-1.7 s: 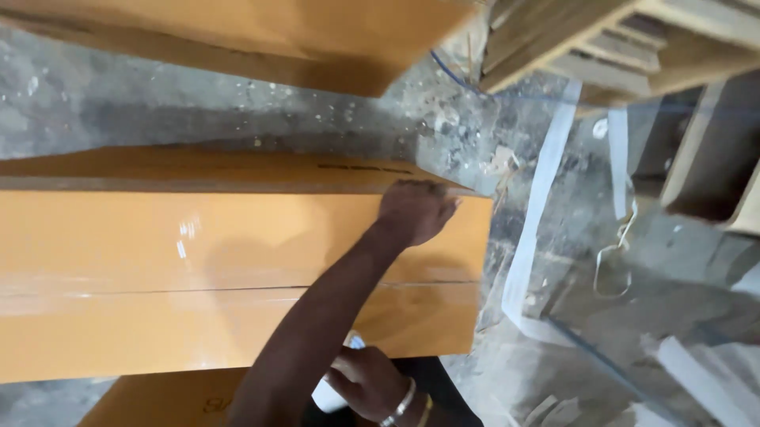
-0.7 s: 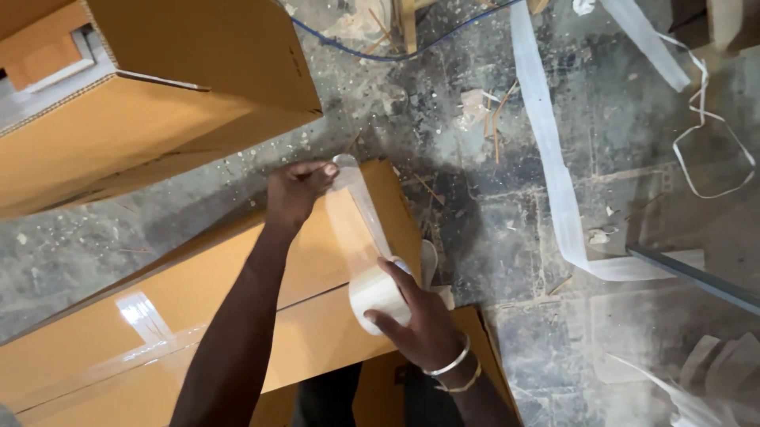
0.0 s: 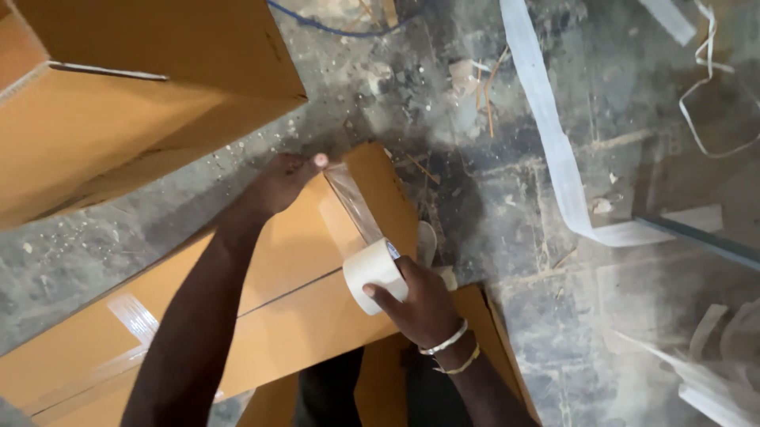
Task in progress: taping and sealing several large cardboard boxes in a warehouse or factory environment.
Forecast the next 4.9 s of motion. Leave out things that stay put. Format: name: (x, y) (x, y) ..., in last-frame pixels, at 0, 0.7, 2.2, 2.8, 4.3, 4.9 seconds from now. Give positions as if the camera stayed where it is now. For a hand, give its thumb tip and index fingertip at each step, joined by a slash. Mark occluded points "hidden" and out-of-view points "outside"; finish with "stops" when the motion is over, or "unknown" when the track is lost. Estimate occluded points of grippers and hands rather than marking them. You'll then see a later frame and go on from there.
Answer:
roll of clear packing tape: (374, 276) (425, 337) (443, 341) (440, 362) (432, 335) outside
left hand: (324, 165)/(322, 169) (347, 181)/(348, 175) (437, 356)/(448, 343) (437, 324)/(435, 320) (340, 186)/(329, 144) (396, 404)/(412, 396)
right hand: (370, 289)/(395, 262) (415, 323)/(438, 316) (434, 355)/(461, 322) (418, 363)/(421, 360) (437, 342)/(440, 325) outside/(377, 421)

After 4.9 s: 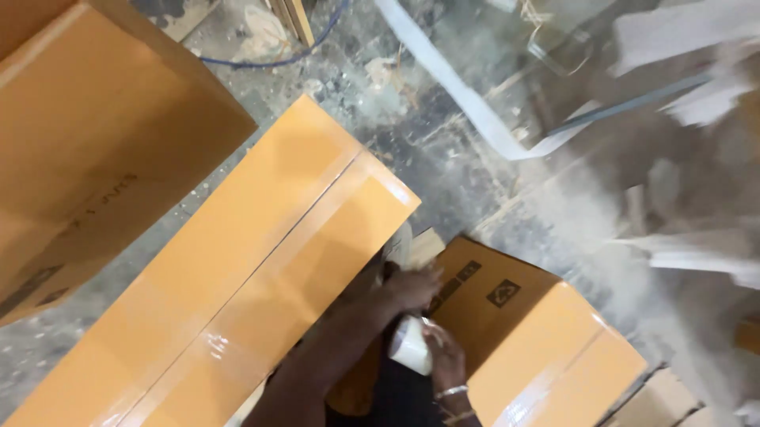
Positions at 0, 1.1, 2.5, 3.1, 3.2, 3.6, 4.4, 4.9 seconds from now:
roll of clear packing tape: (412, 344) outside outside outside outside outside outside outside
right hand: (420, 343)/(418, 336) outside outside outside outside outside outside outside

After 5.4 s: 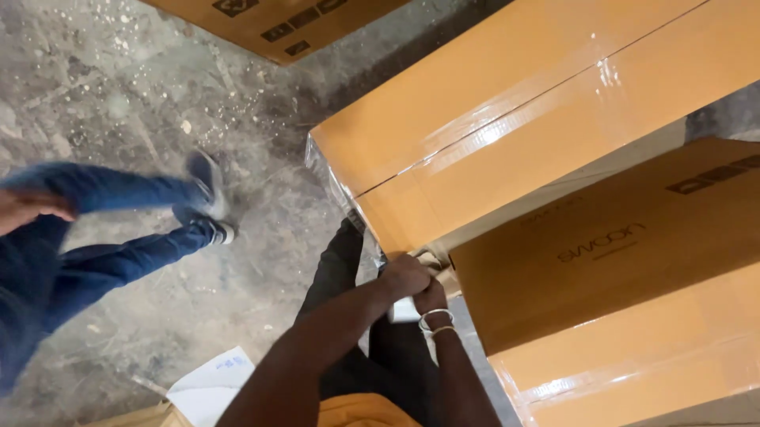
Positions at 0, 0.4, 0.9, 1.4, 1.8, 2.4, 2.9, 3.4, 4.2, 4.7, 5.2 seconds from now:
roll of clear packing tape: (406, 307) (398, 362) (461, 216) (440, 214) (442, 213) (435, 213) (436, 212) (435, 217) (445, 216) (406, 207) (367, 198)
left hand: (418, 282)/(415, 282) (418, 272)/(426, 260) (405, 229)/(400, 195) (331, 153)/(294, 142) (371, 207)/(348, 202) (426, 302)/(421, 277) (400, 250)/(411, 246) (384, 234)/(391, 231) (344, 159)/(345, 160) (357, 209)/(355, 207) (214, 138)/(218, 132)
right hand: (416, 281)/(423, 272) (391, 349)/(388, 344) (452, 211)/(462, 199) (418, 195)/(422, 190) (418, 196)/(424, 190) (414, 193)/(419, 189) (415, 196)/(420, 188) (414, 200)/(421, 192) (419, 198)/(428, 194) unknown

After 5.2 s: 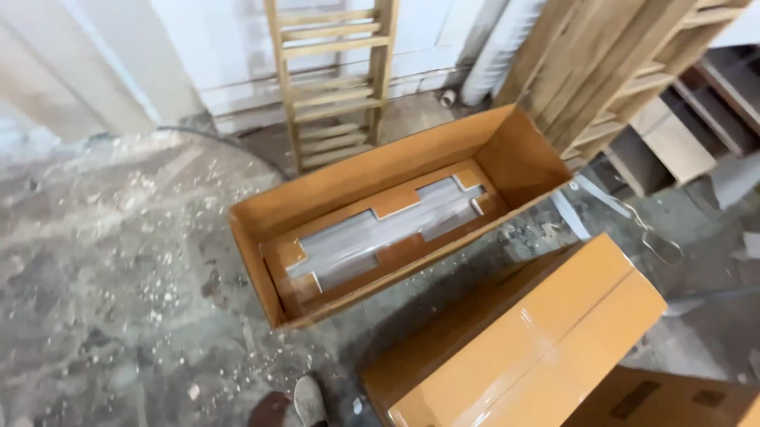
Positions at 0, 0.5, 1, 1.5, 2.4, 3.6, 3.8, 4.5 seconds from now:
roll of clear packing tape: outside outside (443, 398) (574, 164) (499, 165) (456, 162) (472, 182) (472, 186)
long cardboard box with wrapped contents: (398, 225) (398, 225) (389, 207) (402, 202) (403, 198) (388, 216) (396, 219) (413, 178)
left hand: (294, 399)/(295, 394) (256, 313)/(251, 311) (298, 307)/(289, 294) (360, 299)/(314, 299) (349, 267)/(327, 272) (381, 220)/(366, 224) (382, 220)/(366, 226) (379, 156)/(373, 151)

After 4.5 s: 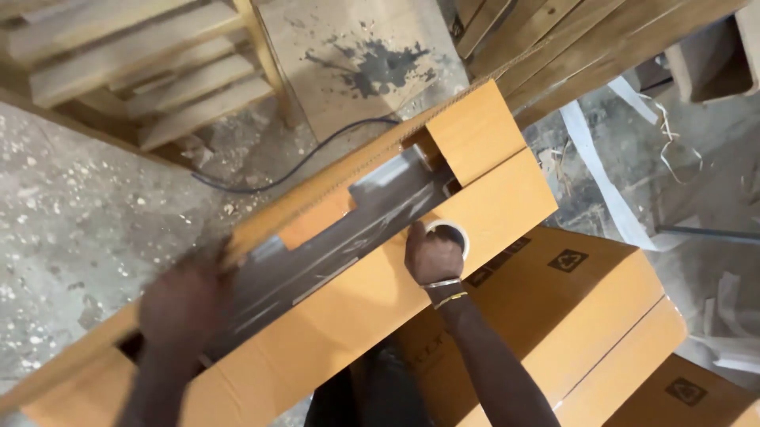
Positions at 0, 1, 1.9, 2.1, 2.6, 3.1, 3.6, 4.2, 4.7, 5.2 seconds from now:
roll of clear packing tape: (443, 242) (451, 243) (478, 235) (603, 190) (547, 192) (571, 158) (361, 163) (305, 180) (315, 194) (276, 238)
long cardboard box with wrapped contents: (327, 267) (332, 266) (363, 240) (377, 226) (381, 224) (369, 237) (361, 243) (301, 288) (323, 281) (345, 261)
left hand: (235, 268)/(224, 244) (313, 303)/(276, 271) (418, 255)/(372, 194) (422, 253)/(372, 190) (417, 252)/(373, 190) (414, 254)/(373, 193) (402, 252)/(382, 217) (19, 366)/(19, 382) (72, 339)/(16, 365) (278, 241)/(270, 221)
right hand: (412, 229)/(418, 225) (422, 243)/(425, 229) (479, 237)/(474, 228) (615, 180)/(603, 177) (540, 182)/(535, 182) (574, 151)/(569, 148) (366, 172)/(356, 166) (311, 183)/(319, 172) (333, 203)/(331, 196) (285, 243)/(278, 207)

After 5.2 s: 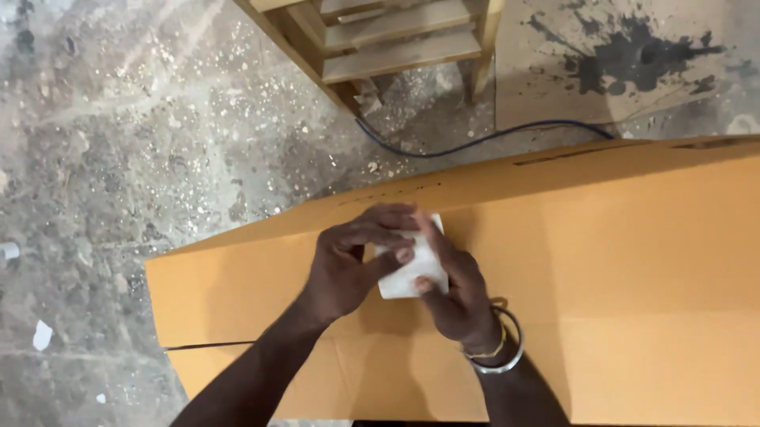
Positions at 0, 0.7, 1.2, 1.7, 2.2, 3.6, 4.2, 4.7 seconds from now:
roll of clear packing tape: (411, 259) (423, 273) (420, 271) (419, 277) (424, 272) outside outside outside
left hand: (411, 263)/(413, 233) (390, 169)/(391, 174) (409, 192)/(398, 191) (429, 207)/(427, 201) (390, 183)/(390, 166) outside (458, 423)/(456, 416) (387, 400)/(393, 385)
right hand: (419, 270)/(432, 219) (436, 290)/(445, 267) (424, 301)/(440, 276) (436, 294)/(460, 260) (445, 287)/(445, 284) outside/(490, 424) outside outside/(467, 417)

